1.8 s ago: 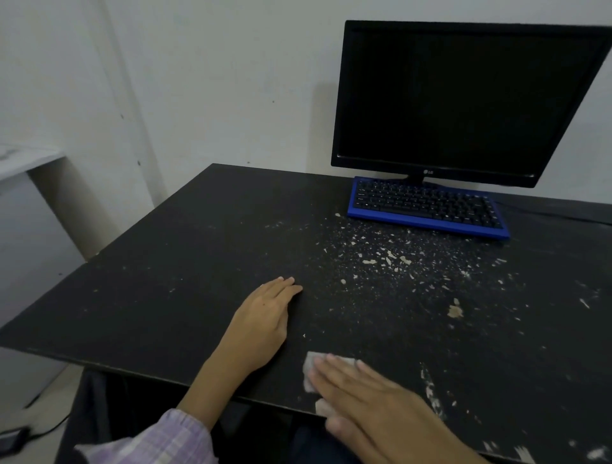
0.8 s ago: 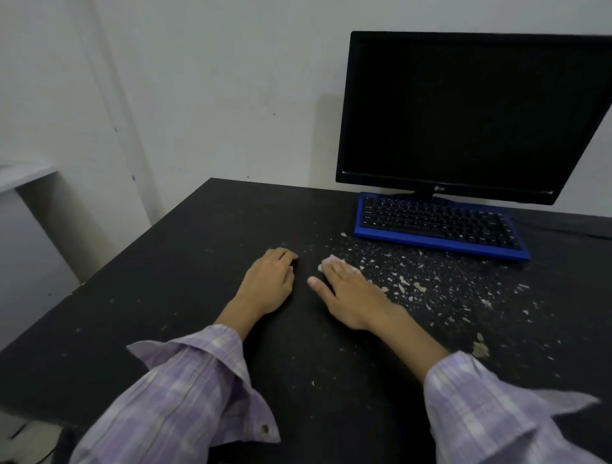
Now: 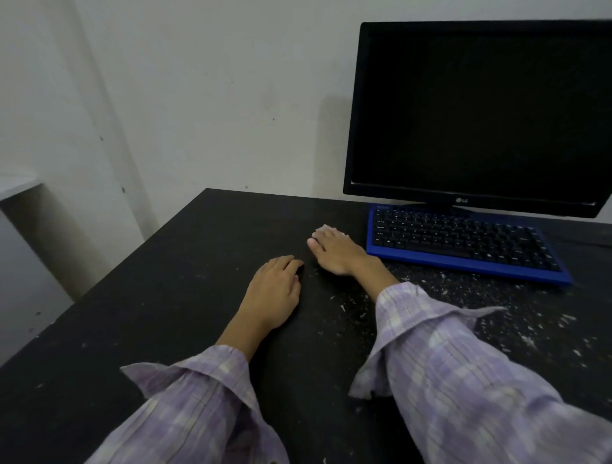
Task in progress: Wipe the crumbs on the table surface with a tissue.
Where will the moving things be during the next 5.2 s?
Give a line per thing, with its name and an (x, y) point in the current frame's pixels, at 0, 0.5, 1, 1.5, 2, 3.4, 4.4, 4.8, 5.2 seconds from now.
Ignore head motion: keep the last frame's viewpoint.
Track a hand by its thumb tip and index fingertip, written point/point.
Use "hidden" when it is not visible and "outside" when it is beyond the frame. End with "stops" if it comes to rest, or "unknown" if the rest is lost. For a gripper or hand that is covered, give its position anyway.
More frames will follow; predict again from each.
white tissue: (327, 233) (338, 224) (310, 238) (317, 260) (303, 343) outside (376, 284) (355, 256) (427, 277)
left hand: (299, 272)/(304, 255) (298, 271)/(289, 254) (297, 271)/(290, 257) (286, 273)/(282, 257) (275, 306)/(277, 277) (277, 376)/(281, 337) (361, 301)/(356, 281) (358, 297)/(357, 274) (359, 299)/(352, 276)
right hand: (309, 240)/(318, 233) (310, 227)/(333, 221) (304, 242)/(299, 237) (311, 269)/(306, 255) (306, 361)/(288, 328) outside (366, 297)/(364, 279) (341, 260)/(343, 253) (412, 284)/(408, 274)

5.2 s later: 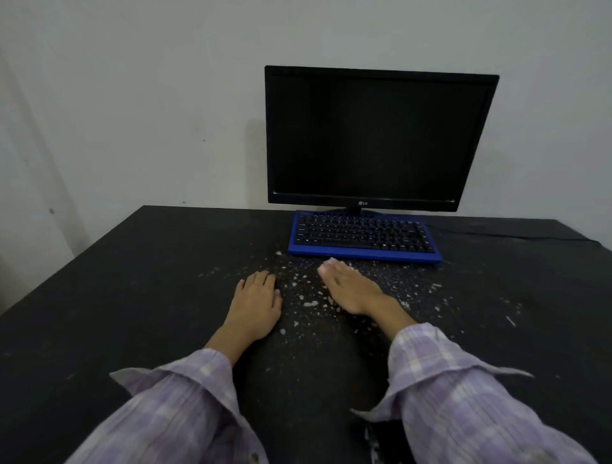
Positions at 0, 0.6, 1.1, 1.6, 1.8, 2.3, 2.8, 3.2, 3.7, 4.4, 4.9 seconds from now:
white tissue: (332, 264) (318, 265) (346, 262) (433, 269) (450, 264) (452, 246) (506, 284) (505, 318) (487, 370) (439, 411) (425, 423)
left hand: (279, 287)/(275, 270) (300, 279)/(296, 261) (307, 279)/(304, 263) (396, 282)/(391, 267) (418, 280)/(411, 267) (424, 274)/(416, 259) (423, 278)/(415, 266) (446, 309)/(440, 292) (437, 347)/(436, 323) (397, 364)/(412, 342) (389, 364)/(403, 340)
right hand: (318, 270)/(320, 265) (307, 273)/(309, 265) (333, 268)/(334, 259) (422, 273)/(424, 264) (439, 269)/(442, 261) (441, 245)/(441, 244) (489, 289)/(488, 279) (496, 332)/(481, 311) (489, 395)/(461, 353) outside/(393, 382) outside/(384, 399)

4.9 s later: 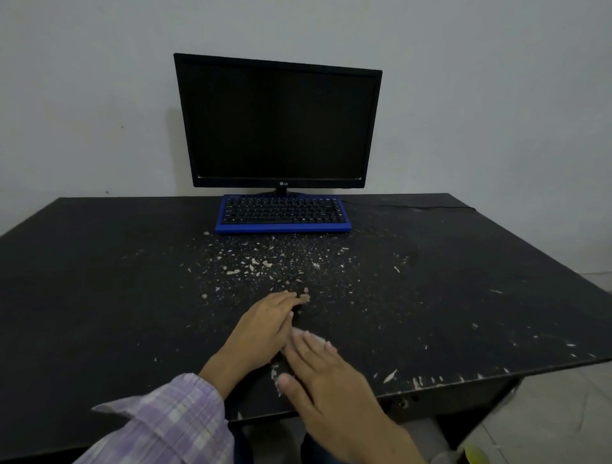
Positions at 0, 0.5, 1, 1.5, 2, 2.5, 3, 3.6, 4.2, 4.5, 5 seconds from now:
white tissue: (306, 338) (295, 357) (400, 353) (418, 310) (414, 275) (392, 255) (369, 227) (357, 216) (347, 235) (299, 235) (250, 234)
left hand: (293, 307)/(306, 289) (297, 304)/(307, 295) (366, 304)/(373, 295) (379, 303)/(383, 299) (378, 303)/(383, 299) (351, 271)/(351, 263) (338, 239)/(336, 231) (338, 235)/(335, 226) (307, 236)/(307, 230) (261, 240)/(262, 235) (234, 244)/(237, 237)
right hand: (285, 373)/(282, 331) (270, 386)/(267, 370) (396, 390)/(379, 347) (414, 327)/(408, 299) (400, 284)/(404, 273) (377, 261)/(386, 254) (355, 230)/(361, 228) (351, 214)/(349, 212) (335, 239)/(336, 239) (288, 240)/(291, 238) (243, 237)/(245, 233)

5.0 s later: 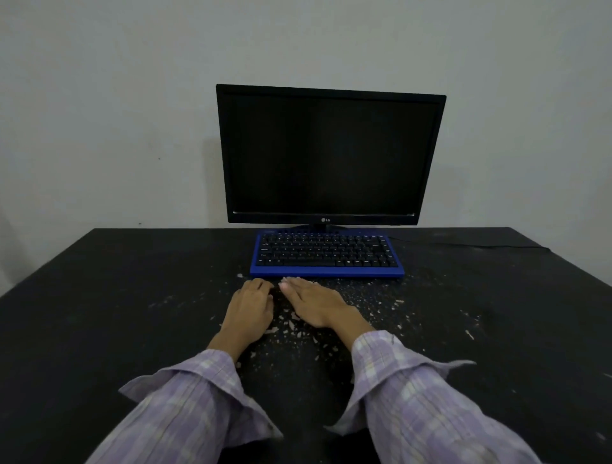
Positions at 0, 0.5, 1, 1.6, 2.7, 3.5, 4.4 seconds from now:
white tissue: (290, 281) (376, 281) (403, 284) (305, 285) (302, 340) (261, 318) (410, 404)
left hand: (271, 292)/(274, 282) (302, 289)/(302, 277) (298, 287)/(296, 276) (250, 288)/(253, 277) (262, 338)/(266, 321) (225, 345)/(230, 324) (332, 371)/(334, 344)
right hand: (283, 287)/(283, 279) (368, 282)/(366, 277) (383, 290)/(393, 281) (274, 294)/(295, 281) (289, 364)/(293, 334) (246, 338)/(253, 313) (409, 452)/(382, 381)

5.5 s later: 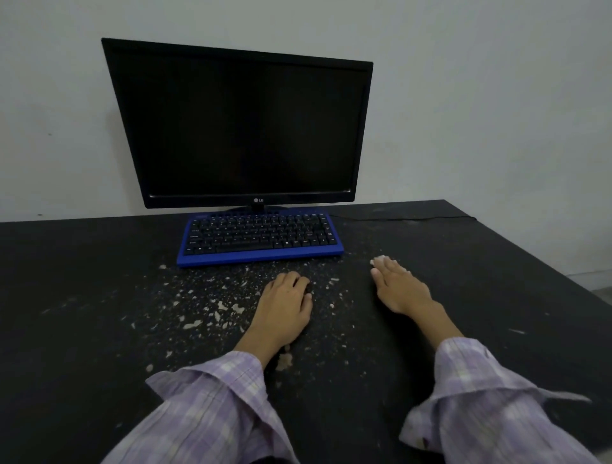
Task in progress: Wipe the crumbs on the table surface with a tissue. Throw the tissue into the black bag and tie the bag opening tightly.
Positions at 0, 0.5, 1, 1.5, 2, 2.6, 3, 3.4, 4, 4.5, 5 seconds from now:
white tissue: (382, 262) (329, 300) (267, 321) (239, 401) (144, 433) outside outside outside hidden hidden hidden
left hand: (311, 290)/(310, 274) (307, 294)/(307, 280) (242, 311)/(248, 295) (218, 360)/(232, 348) (143, 434)/(150, 409) outside outside outside outside outside unknown
right hand: (371, 270)/(371, 259) (317, 318)/(321, 292) (265, 343)/(254, 314) (249, 398)/(228, 396) (145, 426)/(158, 412) outside outside outside outside outside outside

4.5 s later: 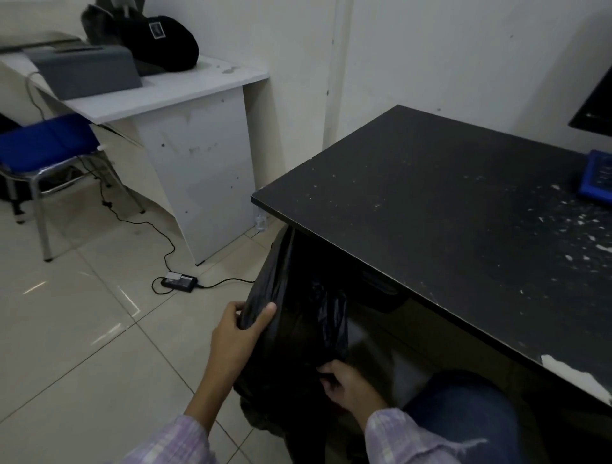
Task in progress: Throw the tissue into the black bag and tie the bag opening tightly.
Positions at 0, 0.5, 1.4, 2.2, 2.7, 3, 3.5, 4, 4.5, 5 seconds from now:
black plastic trash bag: (289, 349) (289, 357) (317, 360) (305, 337) (302, 336) (302, 329) (304, 345) (294, 350) (294, 347) (295, 338)
left hand: (271, 305)/(259, 309) (224, 314)/(226, 301) (267, 273)/(264, 275) (277, 229)/(285, 253) (304, 271)/(297, 239) (275, 245)/(277, 239) (257, 273)/(247, 270) (275, 267)/(287, 255) (280, 251)/(287, 264) (295, 245)/(290, 260)
right hand: (314, 375)/(316, 368) (351, 334)/(355, 333) (368, 303)/(373, 288) (300, 309)/(321, 261) (313, 276)/(323, 258) (334, 271)/(329, 276) (354, 280)/(358, 292) (319, 309)/(319, 304) (326, 278)/(319, 284) (325, 268)/(311, 264)

